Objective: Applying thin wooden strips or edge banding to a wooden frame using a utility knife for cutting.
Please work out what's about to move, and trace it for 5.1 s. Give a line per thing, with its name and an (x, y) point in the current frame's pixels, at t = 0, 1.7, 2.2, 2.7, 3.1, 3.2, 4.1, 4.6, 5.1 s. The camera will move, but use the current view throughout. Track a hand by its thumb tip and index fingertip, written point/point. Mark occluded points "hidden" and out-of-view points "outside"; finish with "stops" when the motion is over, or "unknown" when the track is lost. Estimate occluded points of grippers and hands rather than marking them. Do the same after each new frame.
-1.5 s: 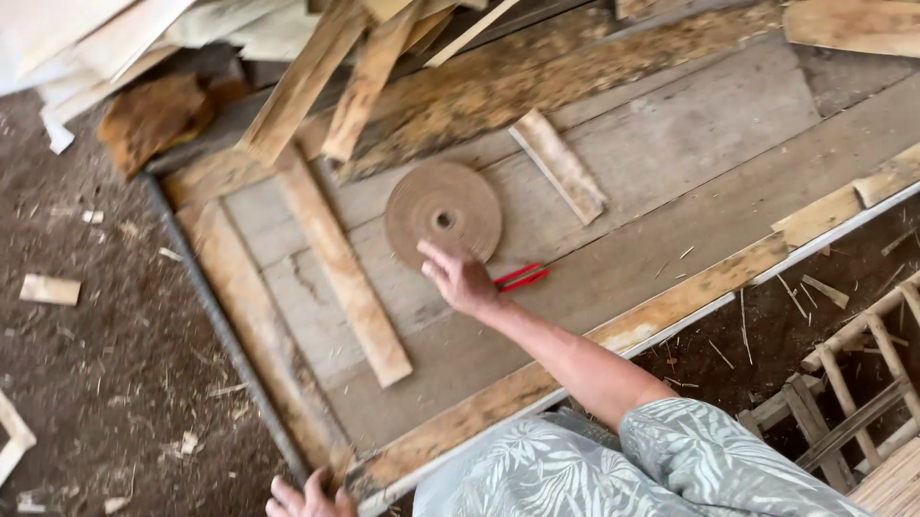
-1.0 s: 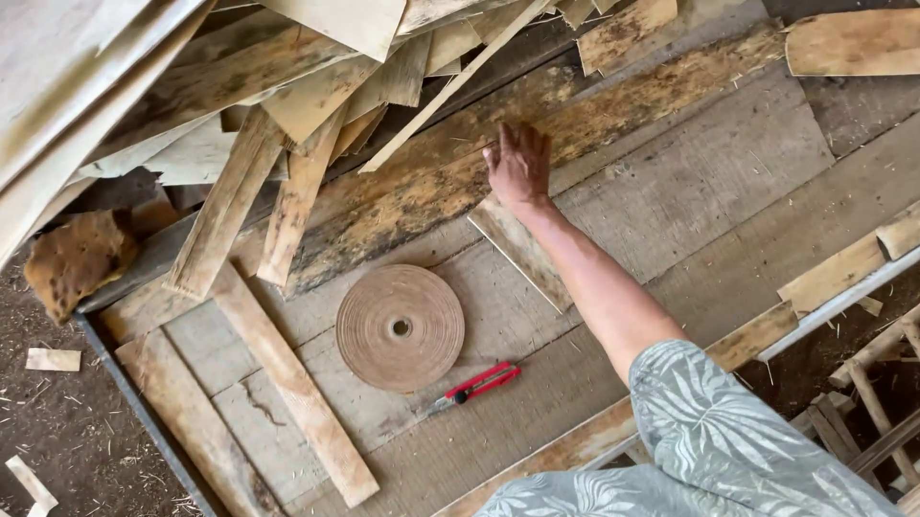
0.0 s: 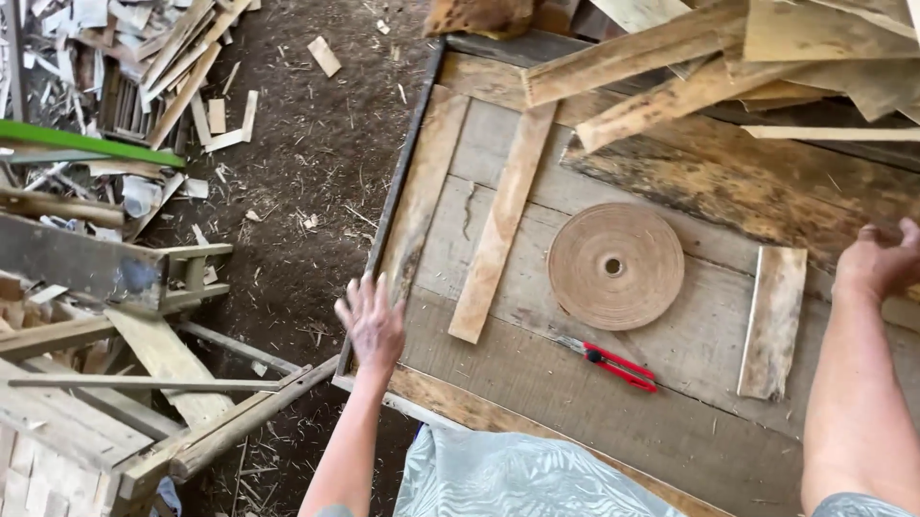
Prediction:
long pale veneer strip with grey streaks: (423, 194) (404, 241) (384, 269) (358, 275) (337, 288) stops
left hand: (403, 298)/(384, 274) (401, 301)/(398, 264) (404, 319)/(413, 275) (396, 324)/(405, 280) (372, 344)/(374, 296) (374, 344)/(375, 296) (372, 358)/(372, 347) (374, 362)/(374, 349) (375, 366)/(378, 356)
right hand: (874, 226)/(906, 214) (781, 308)/(765, 306) (401, 388)/(398, 347) (373, 388)/(376, 347) (366, 389)/(373, 347) (366, 389)/(373, 347) (399, 386)/(398, 359) (402, 385)/(400, 361) (408, 326)/(409, 320)

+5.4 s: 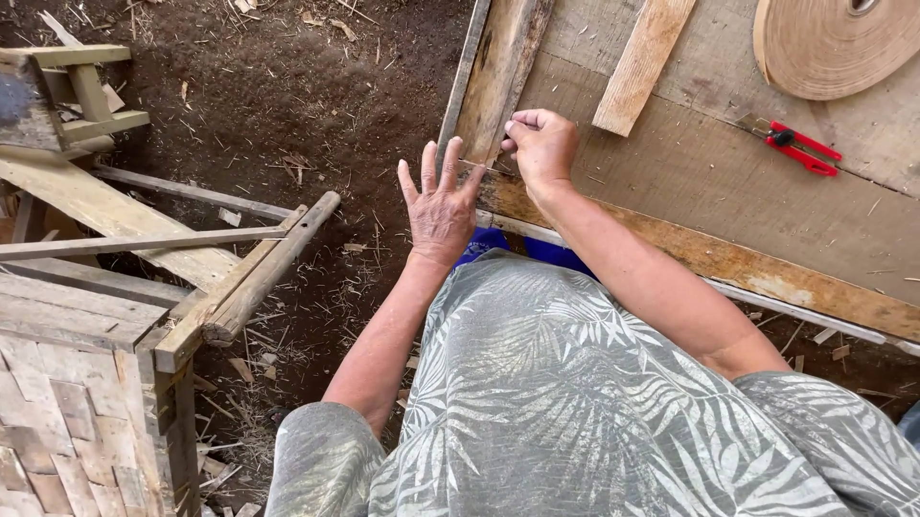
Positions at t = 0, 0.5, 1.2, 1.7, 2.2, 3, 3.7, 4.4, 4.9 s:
left hand: (474, 188)/(481, 170) (466, 187)/(484, 167) (468, 192)/(477, 173) (471, 190)/(477, 165) (471, 188)/(476, 166) (468, 184)/(475, 164) (477, 171)/(476, 167) (465, 167)/(413, 119) (464, 154)/(446, 125)
right hand: (508, 124)/(512, 117) (483, 128)/(513, 97) (506, 156)/(509, 152) (506, 175)/(504, 174) (507, 119)/(514, 110) (508, 108)/(512, 105) (723, 103)/(726, 97) (567, 188)/(571, 184) (529, 205)/(529, 187)

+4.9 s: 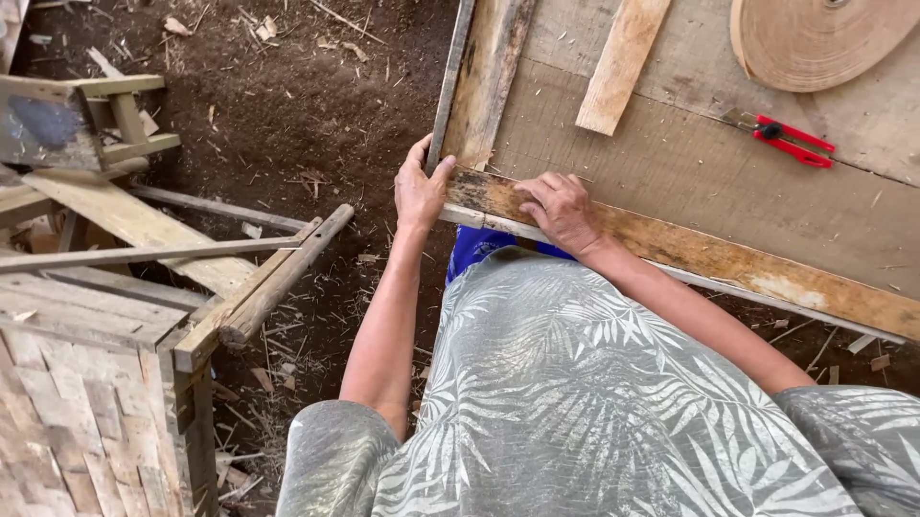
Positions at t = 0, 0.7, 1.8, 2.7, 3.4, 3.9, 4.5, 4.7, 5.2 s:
red utility knife: (789, 141) (789, 141) (766, 138) (733, 41) (706, 45) (709, 70) (740, 82) (736, 106) (736, 106)
short piece of brown tape: hidden hidden hidden (689, 15) outside outside (669, 74) (679, 117) (629, 152)
left hand: (454, 159)/(436, 133) (457, 161)/(447, 106) (736, 81)/(715, 73) (654, 41)/(644, 39) (688, 16)/(672, 11) (694, 18)/(672, 20) (671, 54)/(661, 50) (681, 105)/(678, 97) (626, 183)/(632, 167)
right hand: (519, 207)/(519, 189) (565, 221)/(573, 219) (760, 158)/(783, 124) (724, 83)/(743, 38) (712, 84)/(718, 42) (715, 108)/(720, 68) (708, 118)/(717, 94) (707, 110)/(678, 127) (650, 141)/(639, 141)

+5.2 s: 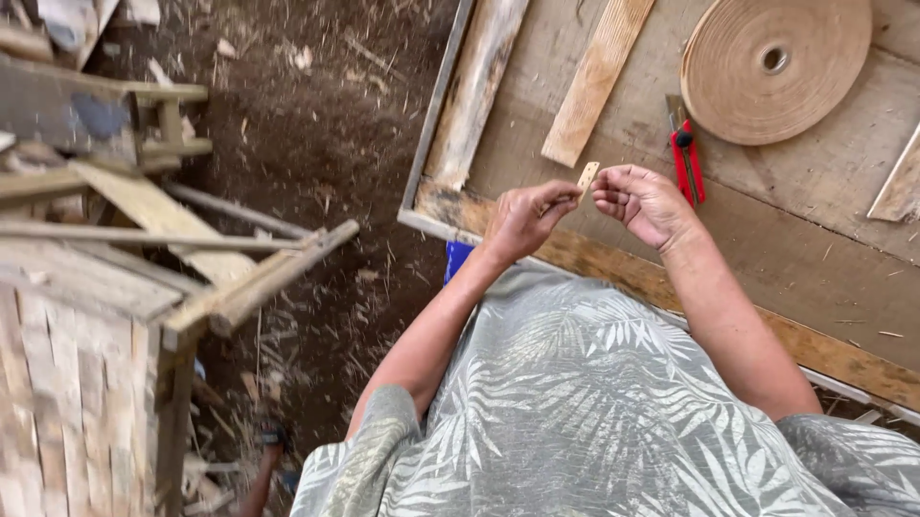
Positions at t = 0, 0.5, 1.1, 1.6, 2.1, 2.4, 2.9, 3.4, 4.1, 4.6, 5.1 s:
short piece of brown tape: (586, 180) (550, 57) outside outside outside outside outside outside outside outside outside
long pale veneer strip with grey streaks: (486, 65) (486, 65) (486, 65) (486, 65) (486, 65) (486, 65) (486, 65) outside stops
left hand: (576, 203)/(581, 189) (525, 84)/(537, 65) outside outside outside outside outside outside outside outside outside
right hand: (610, 174)/(602, 173) (566, 39)/(571, 28) outside outside outside outside outside outside outside outside outside

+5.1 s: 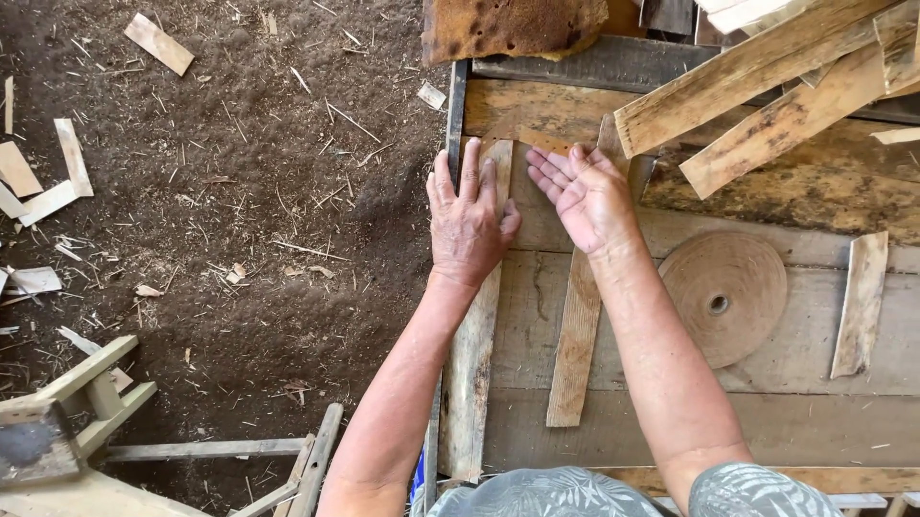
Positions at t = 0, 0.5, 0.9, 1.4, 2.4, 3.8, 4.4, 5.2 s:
short piece of brown tape: (546, 142) (544, 139) (531, 120) (531, 118) (550, 322) (505, 457) (496, 474) (494, 476)
long pale veneer strip with grey streaks: (479, 316) (478, 314) (479, 316) (478, 314) (473, 313) (475, 344) (477, 348) (473, 352)
left hand: (507, 206)/(490, 160) (506, 206)/(491, 156) (507, 205)/(489, 157) (519, 192)/(492, 135) (462, 407)/(468, 365) (488, 438)/(497, 383) (484, 445)/(493, 395) (480, 455)/(492, 404)
right hand: (575, 150)/(571, 149) (573, 145)/(568, 145) (558, 119)/(559, 120) (556, 118)/(554, 118) (572, 321)/(573, 326) (526, 454)/(531, 448) (509, 469)/(516, 464) (506, 473)/(511, 465)

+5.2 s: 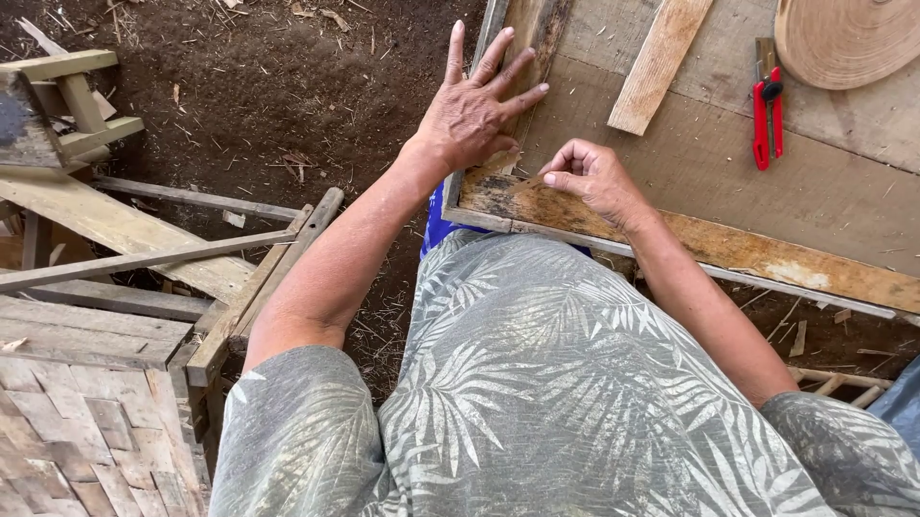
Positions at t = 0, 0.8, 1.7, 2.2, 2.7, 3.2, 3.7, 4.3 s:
short piece of brown tape: (529, 182) (548, 167) (515, 180) (476, 178) (476, 172) stops
long pale veneer strip with grey streaks: (535, 36) outside (538, 6) (540, 15) (527, 49) stops
left hand: (519, 155)/(550, 87) (582, 4)/outside (536, 131)/(563, 53) (501, 115)/(543, 65) (487, 184)/(444, 111) (486, 186)/(427, 123) (488, 181)/(424, 129) (481, 179)/(417, 137)
right hand: (543, 180)/(551, 171) (552, 173)/(561, 160) (532, 175)/(537, 164) (486, 170)/(492, 159) (479, 168)/(486, 153) stops

